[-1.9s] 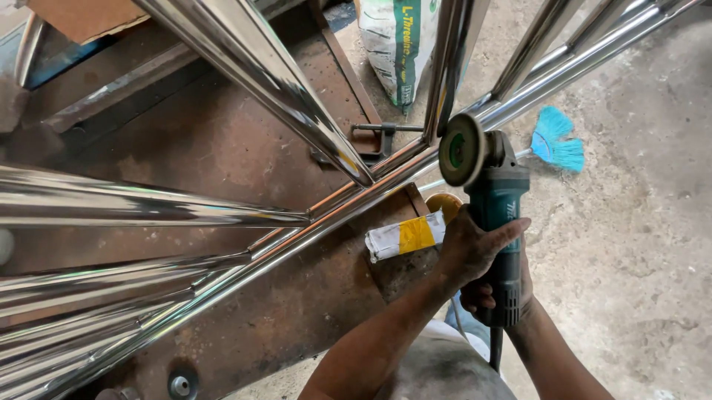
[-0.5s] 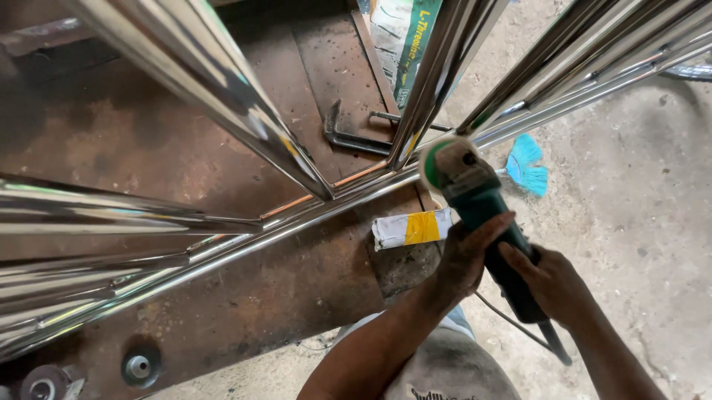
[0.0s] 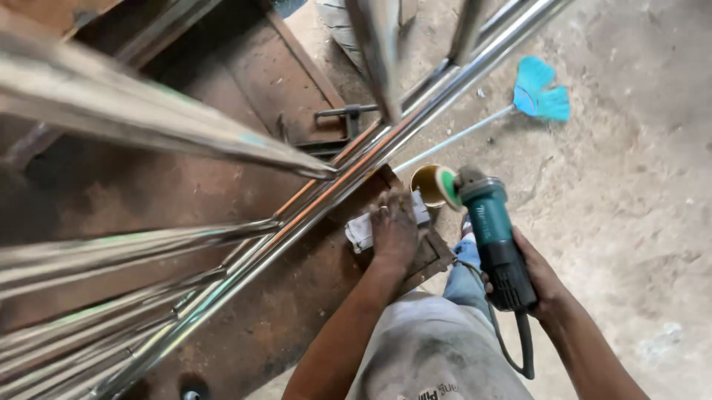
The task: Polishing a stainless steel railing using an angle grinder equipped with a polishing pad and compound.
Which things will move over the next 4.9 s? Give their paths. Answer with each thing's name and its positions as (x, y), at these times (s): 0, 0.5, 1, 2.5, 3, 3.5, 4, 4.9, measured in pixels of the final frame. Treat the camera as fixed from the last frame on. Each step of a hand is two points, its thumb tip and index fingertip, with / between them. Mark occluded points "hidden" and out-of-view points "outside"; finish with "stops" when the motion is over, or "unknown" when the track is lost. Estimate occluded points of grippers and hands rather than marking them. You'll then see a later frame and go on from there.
teal angle grinder with green polishing pad: (492, 228) (477, 229) (476, 226) (482, 169) (486, 165) (480, 172) (476, 162) (489, 126)
left hand: (426, 226)/(406, 195) (413, 230)/(399, 193) (415, 228)/(400, 190) (511, 155)/(496, 167) (500, 161)/(493, 153) (505, 162)/(489, 157) (503, 161)/(480, 163) (504, 145)/(508, 126)
right hand: (518, 223)/(487, 258) (503, 221)/(476, 258) (502, 221)/(476, 258) (488, 204)/(476, 226) (503, 199)/(484, 218) (496, 202)/(475, 227) (484, 194)/(466, 216) (507, 190)/(548, 166)

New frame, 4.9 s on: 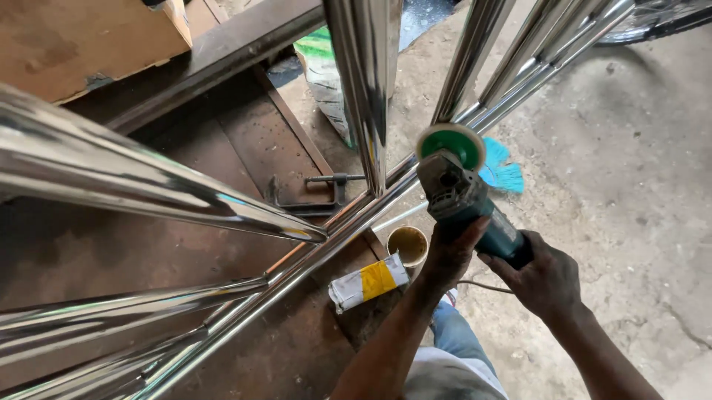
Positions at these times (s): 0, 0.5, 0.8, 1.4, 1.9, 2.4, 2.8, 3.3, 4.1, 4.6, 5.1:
teal angle grinder with green polishing pad: (467, 207) (503, 164) (591, 128) (562, 128) (679, 122) (548, 266) (517, 227) (498, 207) (502, 179) (507, 167) (529, 149)
left hand: (483, 226)/(483, 208) (525, 187)/(526, 164) (648, 167)/(629, 125) (627, 175)/(601, 130) outside (607, 324)/(580, 276) (579, 249)/(559, 236) (554, 209)/(512, 189) (559, 184)/(518, 171) (554, 153)/(519, 153) (606, 144)/(568, 141)
right hand: (487, 262)/(519, 241) (519, 235)/(566, 218) (568, 220)/(606, 212) (592, 217)/(630, 176) (686, 224)/outside (564, 332)/(569, 301) (548, 275)/(558, 236) (536, 237)/(545, 199) (522, 218)/(531, 188) (529, 192)/(519, 160) (549, 189)/(553, 170)

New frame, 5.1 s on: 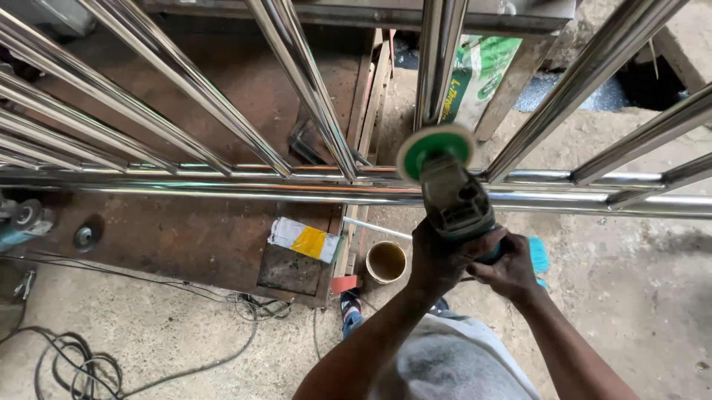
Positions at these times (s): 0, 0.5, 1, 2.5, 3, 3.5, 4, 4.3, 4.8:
teal angle grinder with green polishing pad: (461, 211) (440, 207) (456, 143) (442, 277) (371, 279) (369, 273) (378, 267) (455, 191) (468, 22)
left hand: (491, 242)/(473, 218) (466, 239)/(456, 217) (450, 190)/(451, 136) (392, 323)/(379, 307) (330, 236)/(345, 204) (330, 233)/(345, 200) (333, 238)/(344, 206) (398, 205)/(416, 179) (390, 8)/(461, 26)
right hand: (461, 267)/(480, 259) (445, 265)/(459, 251) (446, 239)/(467, 227) (446, 265)/(436, 267) (371, 256)/(370, 263) (368, 254)/(367, 260) (377, 257)/(376, 257) (465, 203)/(456, 214) (441, 46)/(483, 17)

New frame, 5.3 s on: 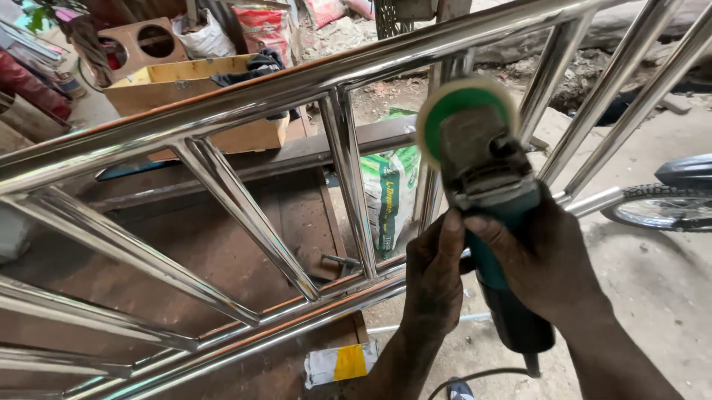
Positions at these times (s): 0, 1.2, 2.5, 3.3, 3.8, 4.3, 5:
teal angle grinder with green polishing pad: (495, 206) (461, 188) (490, 217) (460, 178) (416, 275) (443, 236) (496, 224)
left hand: (452, 221)/(487, 218) (402, 188)/(457, 171) (430, 233)/(479, 215) (398, 200)/(455, 177) (393, 301)/(413, 288) (402, 258)/(440, 236) (504, 252)/(497, 223)
right hand: (473, 227)/(488, 195) (433, 192)/(502, 190) (460, 239)/(516, 220) (416, 199)/(454, 192) (395, 298)/(436, 294) (427, 270)/(462, 241) (508, 249)/(492, 225)

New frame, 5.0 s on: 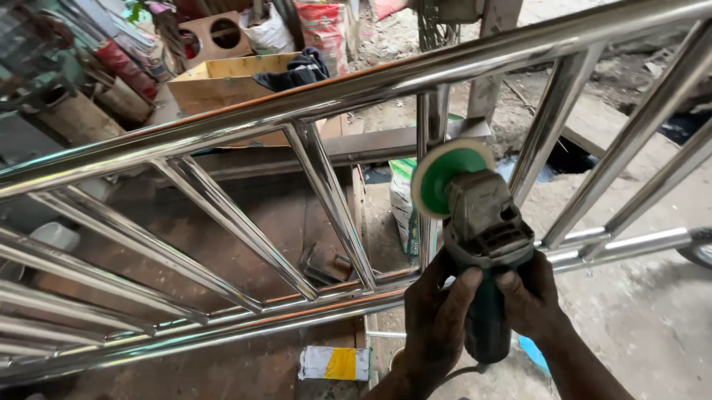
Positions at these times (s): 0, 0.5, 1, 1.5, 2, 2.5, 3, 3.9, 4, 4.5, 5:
teal angle grinder with green polishing pad: (487, 247) (504, 246) (483, 232) (463, 212) (455, 224) (445, 208) (433, 209) (443, 180) (435, 174) (418, 167) (428, 157)
left hand: (474, 279)/(480, 247) (498, 286)/(501, 246) (459, 267)/(469, 225) (427, 243)/(458, 213) (411, 253)/(439, 215) (412, 243)/(421, 210) (392, 252)/(407, 226) (406, 230)/(422, 179) (401, 221)/(419, 173) (374, 220)/(415, 179) (392, 214)/(412, 162)
right hand: (505, 276)/(494, 246) (524, 271)/(501, 242) (503, 256)/(484, 228) (484, 239)/(476, 206) (474, 247)/(468, 216) (487, 236)/(480, 228) (478, 242)/(469, 217) (438, 230)/(462, 187) (427, 223)/(455, 168) (414, 218)/(447, 155) (406, 217)/(439, 153)

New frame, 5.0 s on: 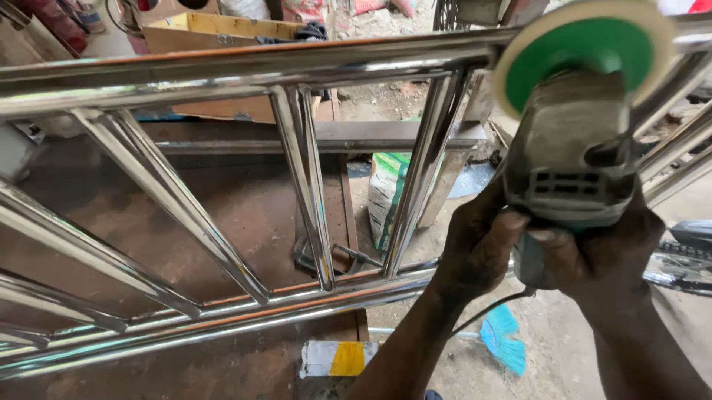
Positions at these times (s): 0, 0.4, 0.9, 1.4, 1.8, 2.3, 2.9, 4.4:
teal angle grinder with green polishing pad: (570, 161) (565, 172) (626, 181) (561, 193) (518, 208) (479, 199) (458, 213) (466, 234)
left hand: (519, 220)/(532, 166) (543, 222)/(547, 167) (564, 283)/(541, 232) (518, 266)/(527, 253) (532, 288)/(487, 223) (509, 269)/(447, 225) (523, 268)/(459, 227) (520, 326)/(438, 276)
right hand: (539, 224)/(580, 158) (561, 229)/(560, 193) (664, 238)/(658, 201) (541, 248)/(563, 204) (519, 268)/(541, 219) (478, 253)/(483, 212) (452, 246)/(446, 221) (508, 244)/(476, 229)

